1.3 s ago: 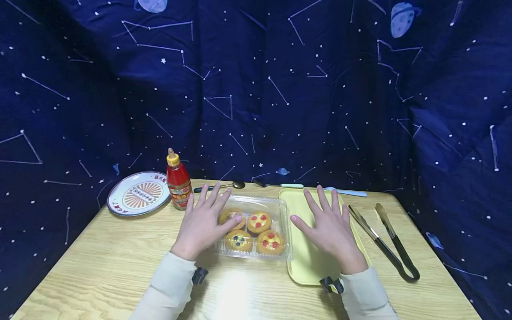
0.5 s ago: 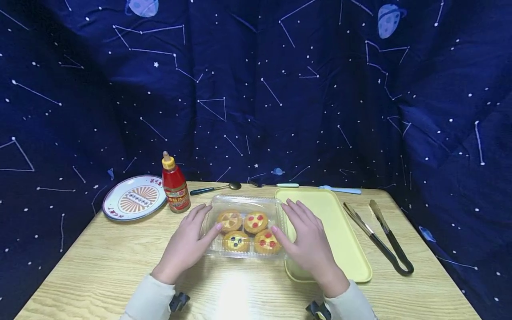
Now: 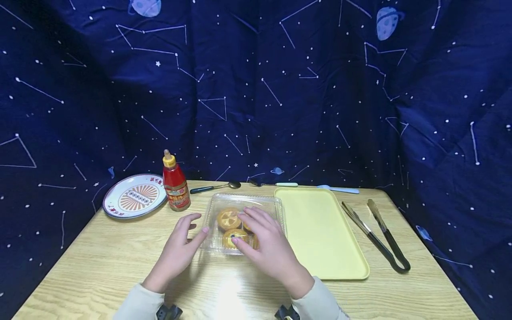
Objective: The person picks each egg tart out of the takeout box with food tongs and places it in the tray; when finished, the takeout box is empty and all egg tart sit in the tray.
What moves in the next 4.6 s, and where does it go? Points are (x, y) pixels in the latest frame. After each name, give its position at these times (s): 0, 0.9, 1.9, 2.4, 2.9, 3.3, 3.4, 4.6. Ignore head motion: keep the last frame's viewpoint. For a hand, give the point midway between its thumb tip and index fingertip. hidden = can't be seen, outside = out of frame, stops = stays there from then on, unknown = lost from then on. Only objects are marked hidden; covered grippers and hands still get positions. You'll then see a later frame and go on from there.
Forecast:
left hand: (211, 220) (206, 220) (209, 226) (213, 234) stops
right hand: (241, 226) (209, 239) (213, 232) (215, 234) (229, 233) (247, 233) (251, 234) (277, 235)

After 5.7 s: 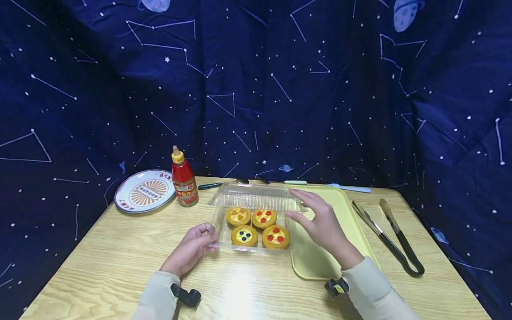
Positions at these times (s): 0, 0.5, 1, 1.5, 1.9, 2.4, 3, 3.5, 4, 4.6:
clear plastic takeout box: (254, 220) (254, 214) (255, 206) stops
right hand: (294, 203) (301, 174) (298, 171) (295, 178) (294, 184) (302, 180) (325, 197) (359, 211) (381, 215) (386, 218)

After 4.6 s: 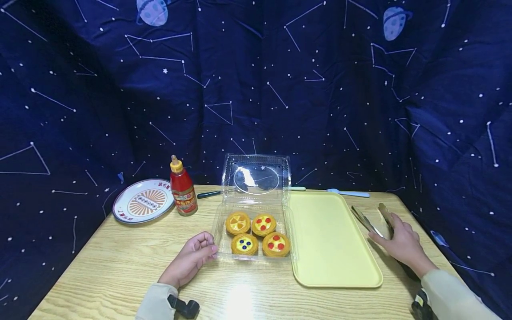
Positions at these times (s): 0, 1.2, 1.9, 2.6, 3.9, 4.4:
metal food tongs with black handle: (390, 240) (386, 235) (344, 235) (294, 232) (265, 230) (269, 227)
right hand: (385, 222) (385, 226) (343, 228) (294, 228) (261, 228) (265, 224)

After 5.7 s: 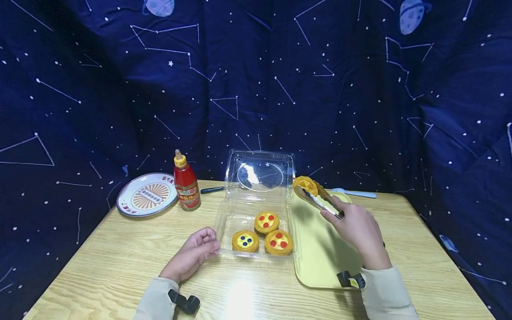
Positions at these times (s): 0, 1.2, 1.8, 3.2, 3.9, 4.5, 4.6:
metal food tongs with black handle: (334, 212) (337, 213) (329, 213) (294, 233) stops
egg tart with orange fruit pieces: (306, 188) (311, 203) stops
right hand: (332, 204) (336, 209) (328, 205) (294, 232) (290, 231) stops

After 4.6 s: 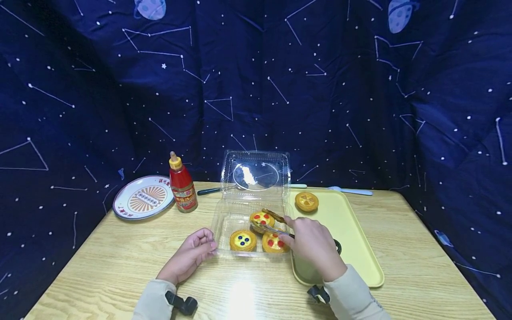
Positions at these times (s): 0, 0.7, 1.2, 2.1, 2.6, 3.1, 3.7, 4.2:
metal food tongs with black handle: (289, 230) (312, 214) (344, 213) (355, 217) (360, 216) (346, 212) (328, 215) (308, 217)
egg tart with red berries: (262, 221) (280, 196) (314, 192) (332, 200) stops
right hand: (287, 227) (307, 207) (340, 203) (353, 211) (355, 209) (342, 203) (320, 208) (298, 214)

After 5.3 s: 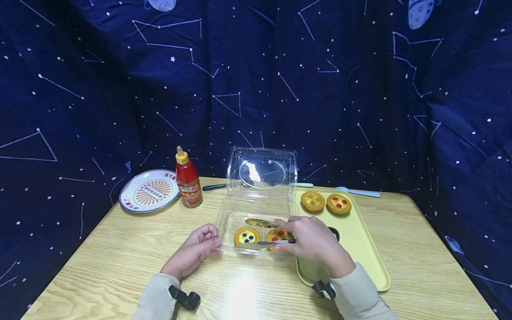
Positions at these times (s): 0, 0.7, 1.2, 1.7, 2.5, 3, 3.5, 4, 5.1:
metal food tongs with black handle: (288, 235) (289, 236) (287, 237) (288, 233) (326, 231) (356, 231) (366, 233) (363, 235) (351, 231)
egg tart with blueberries: (247, 238) (247, 238) (246, 239) (245, 236) (277, 219) (306, 213) (318, 217) (317, 224) (317, 225)
right hand: (279, 234) (280, 236) (278, 237) (279, 234) (315, 228) (344, 226) (354, 227) (352, 230) (339, 226)

